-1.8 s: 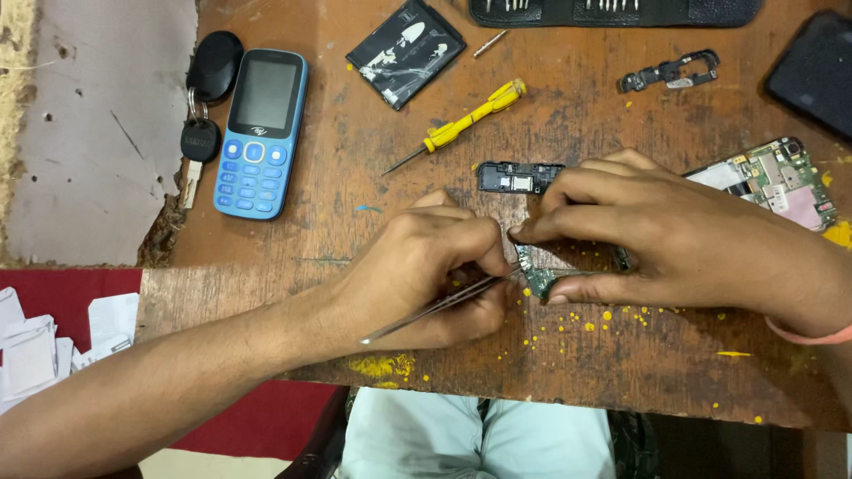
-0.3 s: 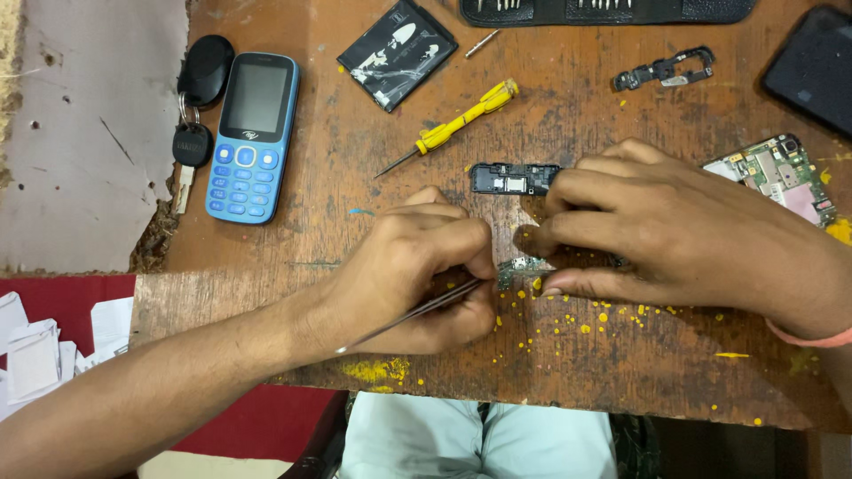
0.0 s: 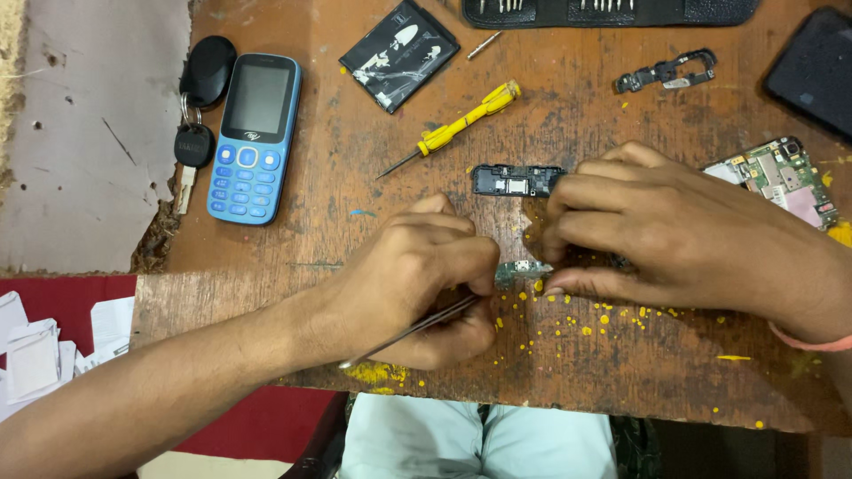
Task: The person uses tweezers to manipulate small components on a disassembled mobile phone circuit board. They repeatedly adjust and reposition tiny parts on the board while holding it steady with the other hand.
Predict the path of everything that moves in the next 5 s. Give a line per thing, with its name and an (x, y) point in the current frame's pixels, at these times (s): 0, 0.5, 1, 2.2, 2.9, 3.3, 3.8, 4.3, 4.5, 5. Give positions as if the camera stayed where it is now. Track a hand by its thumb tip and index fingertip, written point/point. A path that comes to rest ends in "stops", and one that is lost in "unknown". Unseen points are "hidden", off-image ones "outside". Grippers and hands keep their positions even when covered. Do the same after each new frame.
metal tweezers: (423, 323) (425, 321) (422, 309) (428, 304) (430, 304) (429, 302) (430, 301) stops
small green circuit board: (522, 270) (522, 263) (510, 250) (515, 252) stops
left hand: (468, 321)/(462, 300) (471, 306)/(463, 287) (473, 291)/(460, 268) (481, 301)/(468, 285) (485, 307)/(479, 285) stops
right hand: (568, 300)/(569, 252) (565, 293)/(560, 257) (553, 283)/(538, 244) (535, 302)/(513, 222) (549, 298)/(524, 235) (543, 299)/(517, 235) (543, 297)/(516, 233) (538, 300)/(513, 235) (547, 298)/(522, 238) (546, 300)/(521, 239)

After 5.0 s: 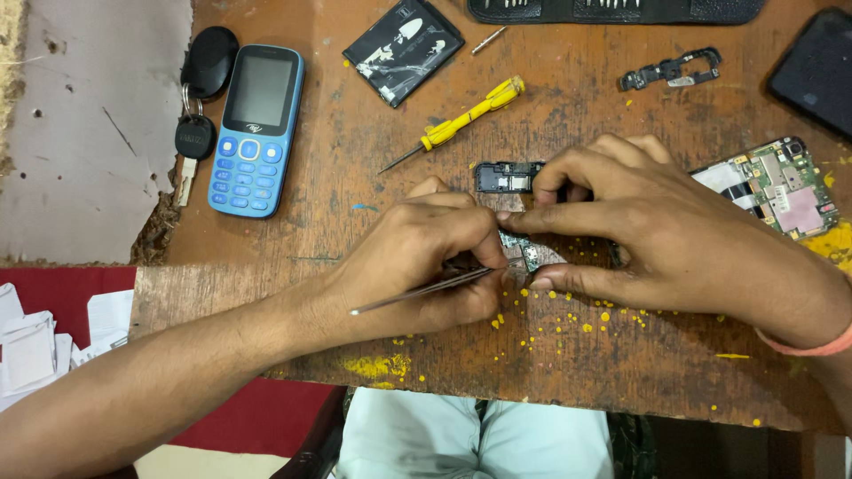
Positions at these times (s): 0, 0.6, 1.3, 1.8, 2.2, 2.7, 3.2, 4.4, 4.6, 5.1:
metal tweezers: (434, 287) (434, 285) (434, 286) (437, 287) (436, 285) (438, 284) (439, 286) (450, 297) (450, 297) (450, 305)
small green circuit board: (520, 249) (519, 248) (519, 249) (521, 249) (524, 247) (524, 246) (523, 247) (544, 248) stops
left hand: (490, 300)/(483, 276) (493, 296)/(485, 272) (494, 295)/(484, 269) (492, 296)/(486, 272) (494, 282)/(478, 259) (495, 285)/(484, 265) (496, 287)/(483, 266) (499, 289)/(503, 260) (498, 291)/(502, 262) (499, 294)/(495, 271)
right hand: (550, 294)/(525, 234) (546, 295)/(515, 230) (553, 294)/(524, 229) (547, 297)/(520, 229) (542, 301)/(525, 225) (547, 301)/(529, 232) (557, 301)/(530, 231) (568, 295)/(526, 229) stops

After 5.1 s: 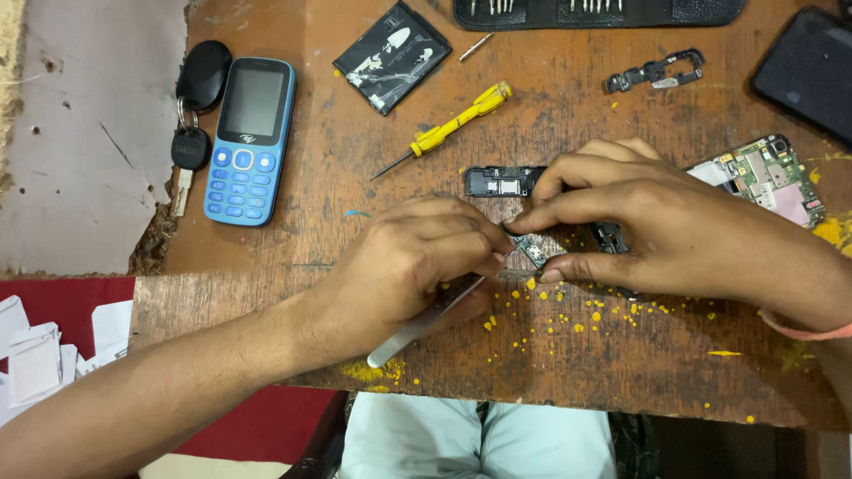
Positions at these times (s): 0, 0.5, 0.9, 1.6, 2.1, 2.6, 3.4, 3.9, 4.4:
metal tweezers: (442, 307) (442, 325) (438, 322) (437, 332) (421, 318) (419, 313) (419, 301) stops
small green circuit board: (530, 249) (527, 248) (525, 254) (519, 263) (515, 271) (515, 271) (503, 267) stops
left hand: (490, 295)/(485, 273) (485, 302)/(486, 277) (484, 307)/(485, 278) (477, 319)/(477, 290) (471, 304)/(461, 274) (478, 297)/(460, 269) (466, 292)/(456, 268) (474, 276)/(451, 265) (462, 292)/(446, 274)
right hand: (556, 293)/(517, 234) (560, 288)/(520, 233) (553, 295)/(515, 244) (560, 295)/(524, 248) (627, 423)/(598, 393) (643, 425)/(628, 391) (541, 298)/(538, 265) (583, 291)/(536, 259) (589, 293)/(535, 257)

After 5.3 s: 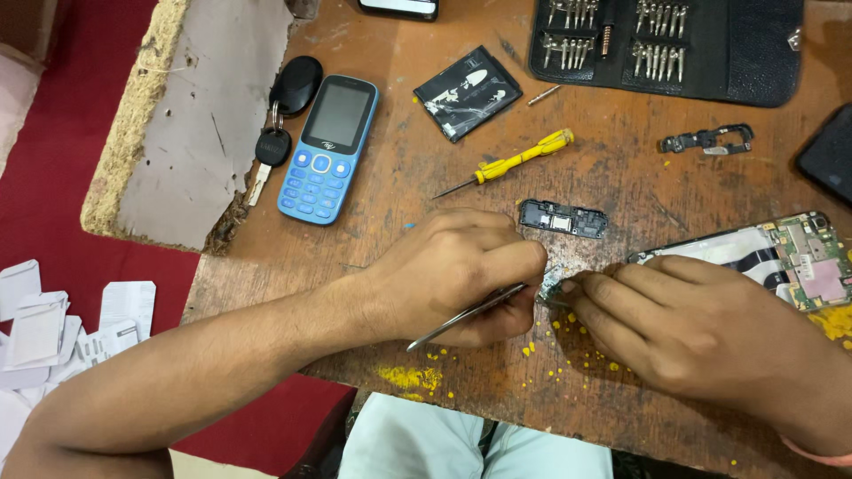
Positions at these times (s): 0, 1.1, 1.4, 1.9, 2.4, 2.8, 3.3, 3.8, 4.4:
right hand: (630, 328)/(590, 287) (627, 332)/(581, 289) (622, 328)/(582, 284) (614, 328)/(578, 286) (581, 330)/(579, 291) (576, 319)/(585, 291) (587, 320)/(580, 288) (582, 316)/(589, 285) (598, 324)/(570, 271)

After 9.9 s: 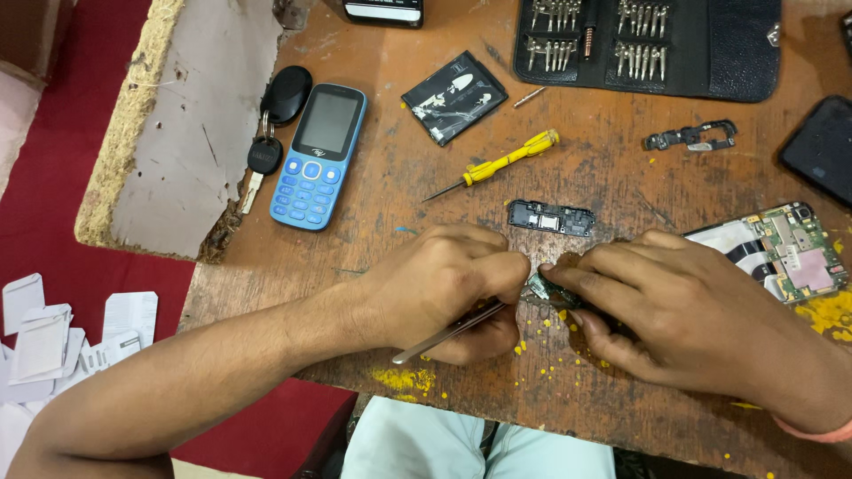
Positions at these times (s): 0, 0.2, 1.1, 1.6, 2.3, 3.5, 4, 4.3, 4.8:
metal tweezers: (462, 323) (462, 323) (463, 326) (463, 326) (471, 313) (456, 305) (462, 304) (460, 304) (454, 300)
small green circuit board: (547, 289) (547, 289) (543, 287) (544, 287) (545, 288) (547, 314) (554, 332) stops
right hand: (585, 329)/(559, 273) (585, 329)/(560, 272) (578, 322)/(562, 273) (577, 322)/(561, 273) (579, 321)/(569, 280) (581, 328)/(586, 297) (587, 340)/(585, 308) (583, 343)/(582, 314) (584, 355)/(564, 307)

